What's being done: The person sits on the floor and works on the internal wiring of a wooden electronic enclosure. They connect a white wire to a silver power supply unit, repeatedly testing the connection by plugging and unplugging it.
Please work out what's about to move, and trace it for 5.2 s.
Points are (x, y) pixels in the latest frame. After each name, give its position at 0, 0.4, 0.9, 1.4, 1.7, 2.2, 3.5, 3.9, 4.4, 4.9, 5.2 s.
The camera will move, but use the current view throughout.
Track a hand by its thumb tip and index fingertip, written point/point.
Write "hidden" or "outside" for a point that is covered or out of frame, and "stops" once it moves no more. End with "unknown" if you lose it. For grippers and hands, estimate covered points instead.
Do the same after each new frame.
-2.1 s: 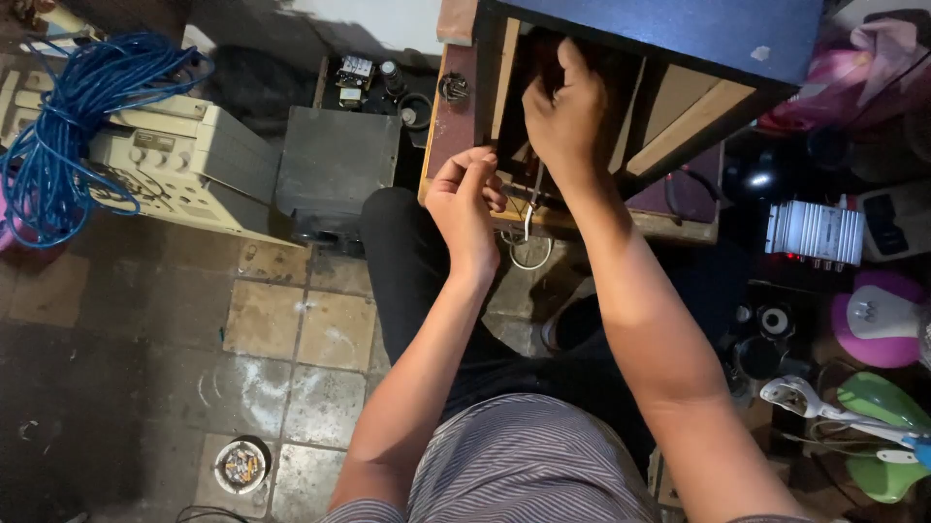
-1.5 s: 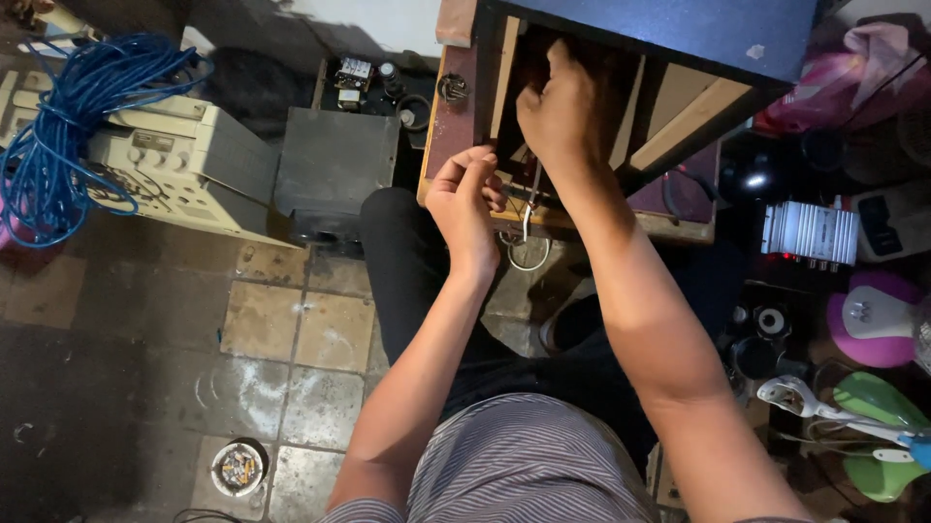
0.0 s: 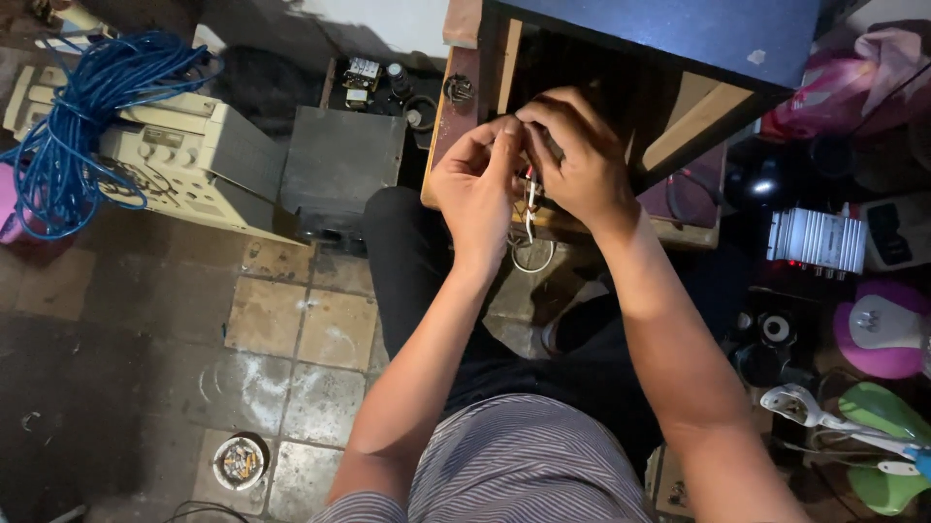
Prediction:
left hand: (506, 126)/(518, 128) (513, 130)/(511, 141) (452, 145)/(443, 130) (494, 182)/(478, 147) (496, 183)/(477, 147) (495, 183)/(476, 148) (492, 184)/(474, 152) (520, 179)/(507, 141) (527, 167)/(509, 122) (525, 161)/(506, 115) (526, 163)/(515, 122)
right hand: (528, 119)/(525, 114) (532, 121)/(530, 121) (550, 69)/(552, 58) (555, 61)/(545, 71) (551, 66)/(545, 84) (545, 76)/(552, 59) (548, 73)/(552, 57) (536, 124)/(535, 115) (527, 133)/(527, 126) (526, 127)/(522, 122) (528, 126)/(527, 128)

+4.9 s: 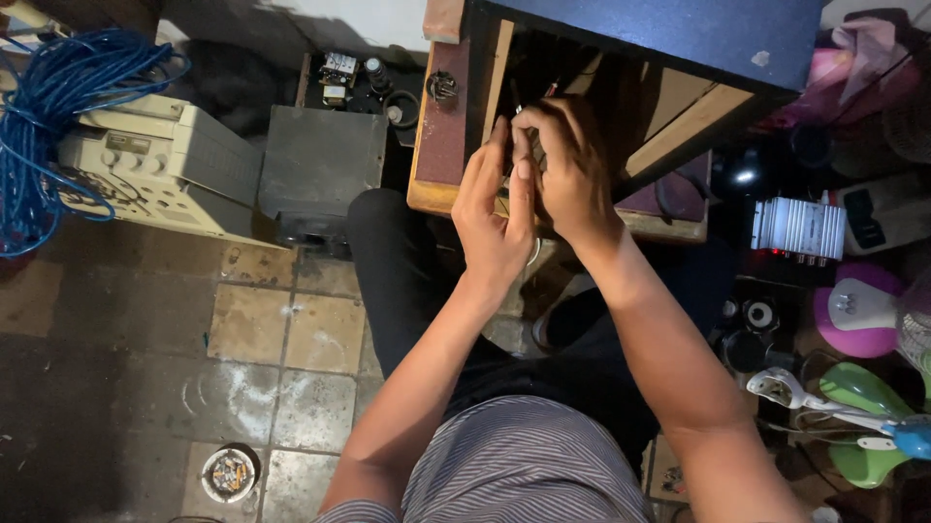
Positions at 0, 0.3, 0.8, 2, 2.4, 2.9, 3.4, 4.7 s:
white wire: (535, 250) (535, 251) (521, 234) (519, 226) (516, 225) (519, 224) (518, 226) (533, 258)
left hand: (518, 164)/(498, 116) (520, 165)/(507, 123) (500, 139)/(512, 145) (493, 138)/(453, 105) (488, 145)/(452, 86) (489, 144)/(454, 83) (488, 148)/(453, 86) (544, 140)/(522, 90)
right hand: (518, 127)/(514, 123) (521, 126)/(520, 129) (520, 130)/(519, 127) (531, 94)/(529, 86) (541, 68)/(537, 59) (531, 81)/(541, 55) (531, 82)/(538, 74) (530, 80)/(534, 68)

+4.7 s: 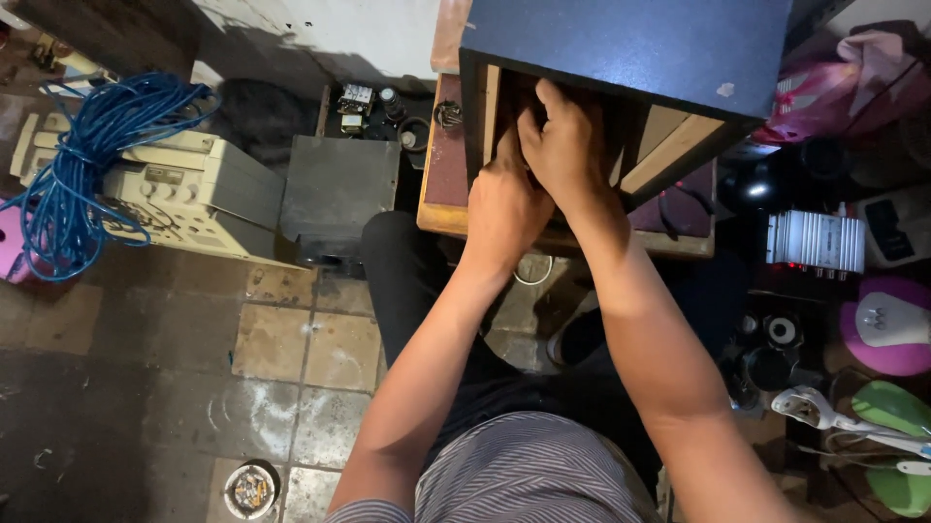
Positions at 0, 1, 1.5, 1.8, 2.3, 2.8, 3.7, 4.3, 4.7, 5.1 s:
left hand: (542, 165)/(519, 119) (548, 171)/(514, 121) (546, 166)/(516, 123) (548, 166)/(525, 117) (538, 199)/(511, 133) (534, 204)/(512, 160) (526, 213)/(508, 165) (534, 174)/(516, 116) stops
right hand: (529, 108)/(532, 98) (531, 104)/(524, 112) (532, 105)/(527, 109) (532, 103)/(530, 98) (529, 122)/(530, 112) (521, 122)/(522, 123) (539, 100)/(536, 96) (538, 100)/(526, 93) (532, 105)/(540, 80) (539, 108)/(557, 124)

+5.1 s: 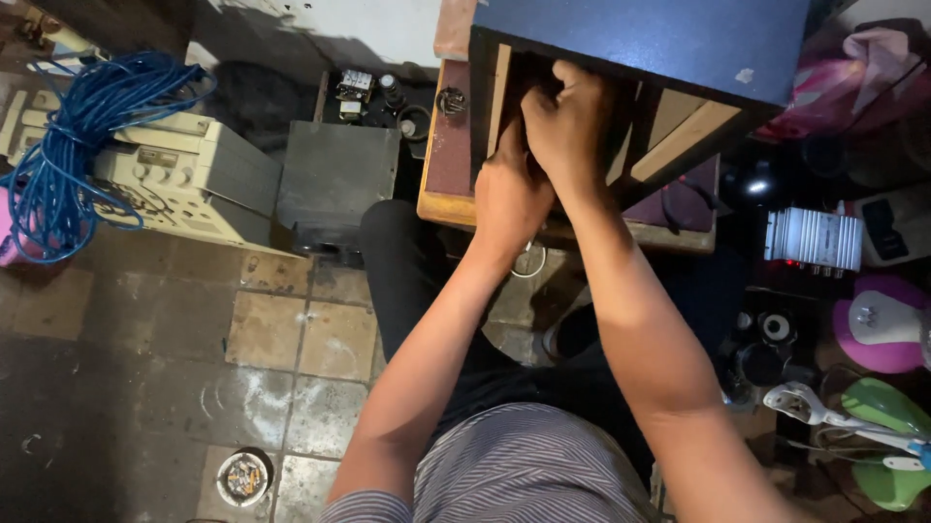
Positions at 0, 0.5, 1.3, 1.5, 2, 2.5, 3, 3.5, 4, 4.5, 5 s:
white wire: (531, 261) (532, 265) (537, 261) (532, 244) (535, 236) (525, 239) (540, 253) (567, 288) (581, 285) (588, 283) (573, 308)
left hand: (538, 161)/(519, 101) (551, 164)/(520, 107) (520, 211)/(524, 188) (501, 218)/(502, 193) (506, 241)/(511, 233) (534, 292)/(531, 293) (545, 324)/(540, 320) (587, 333)/(571, 336) (603, 353)/(597, 353) (600, 353)/(606, 358) (576, 336)/(579, 345)
right hand: (545, 96)/(564, 113) (537, 94)/(536, 85) (528, 108)/(532, 101) (535, 111)/(536, 105) (565, 267)/(555, 263) (519, 275)/(526, 270) (552, 290)/(551, 301) (584, 282)/(581, 304) (576, 325)/(580, 329) (621, 298)/(624, 298) (883, 272)/(849, 267)

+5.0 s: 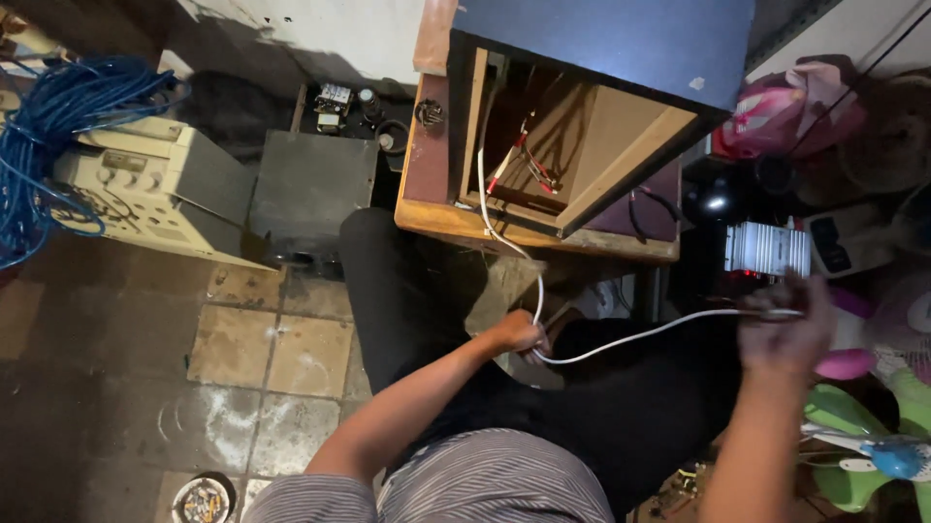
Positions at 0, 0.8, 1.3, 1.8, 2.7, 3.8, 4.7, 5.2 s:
white wire: (541, 317) (533, 279) (529, 285) (551, 294) (536, 287) (534, 285) (499, 275) (562, 332)
left hand: (544, 345)/(548, 354) (630, 328)/(633, 324) (601, 310)/(613, 317) (631, 331)/(640, 330) (609, 305)/(622, 315) (624, 313)/(621, 310) (597, 307)/(595, 302) (582, 218)/(532, 165)
right hand: (816, 279)/(787, 274) (572, 348)/(564, 342) (585, 351)/(589, 305) (649, 310)/(646, 302) (636, 300)/(635, 295) (641, 312)/(640, 304) (624, 294)/(621, 295) (633, 298)/(626, 298)

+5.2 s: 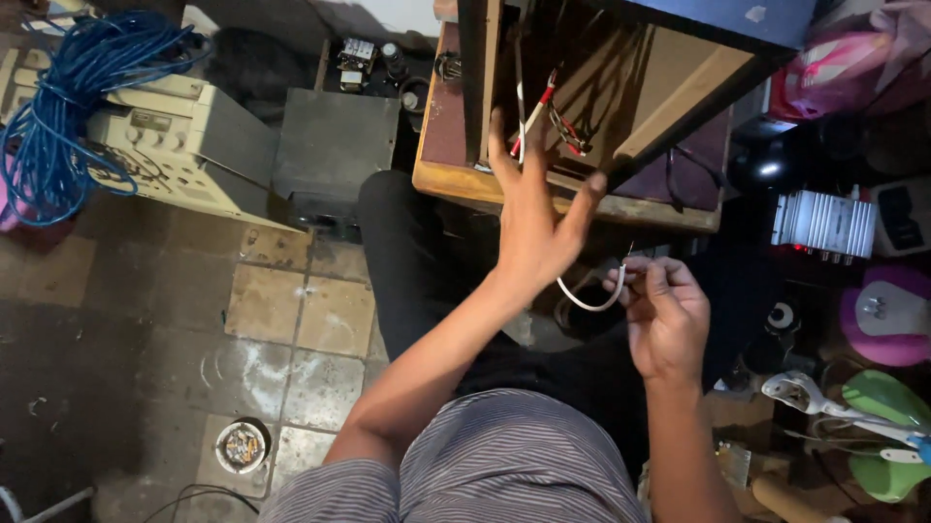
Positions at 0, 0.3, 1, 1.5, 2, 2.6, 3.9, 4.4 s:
white wire: (579, 302) (572, 294) (592, 289) (665, 306) (695, 294) (728, 284) (819, 272) (791, 274)
left hand: (603, 177)/(550, 117) (582, 149)/(528, 98) (579, 220)/(551, 169) (734, 274)/(741, 255) (780, 252)/(768, 247) (787, 234)/(804, 213) (842, 222)/(847, 216) (854, 216)/(855, 216)
right hand: (659, 268)/(652, 268) (662, 270)/(656, 269) (680, 262)/(676, 261) (714, 273)/(719, 262) (745, 254)/(759, 263) (773, 248)/(777, 243) (900, 218)/(904, 214) (842, 236)/(868, 218)

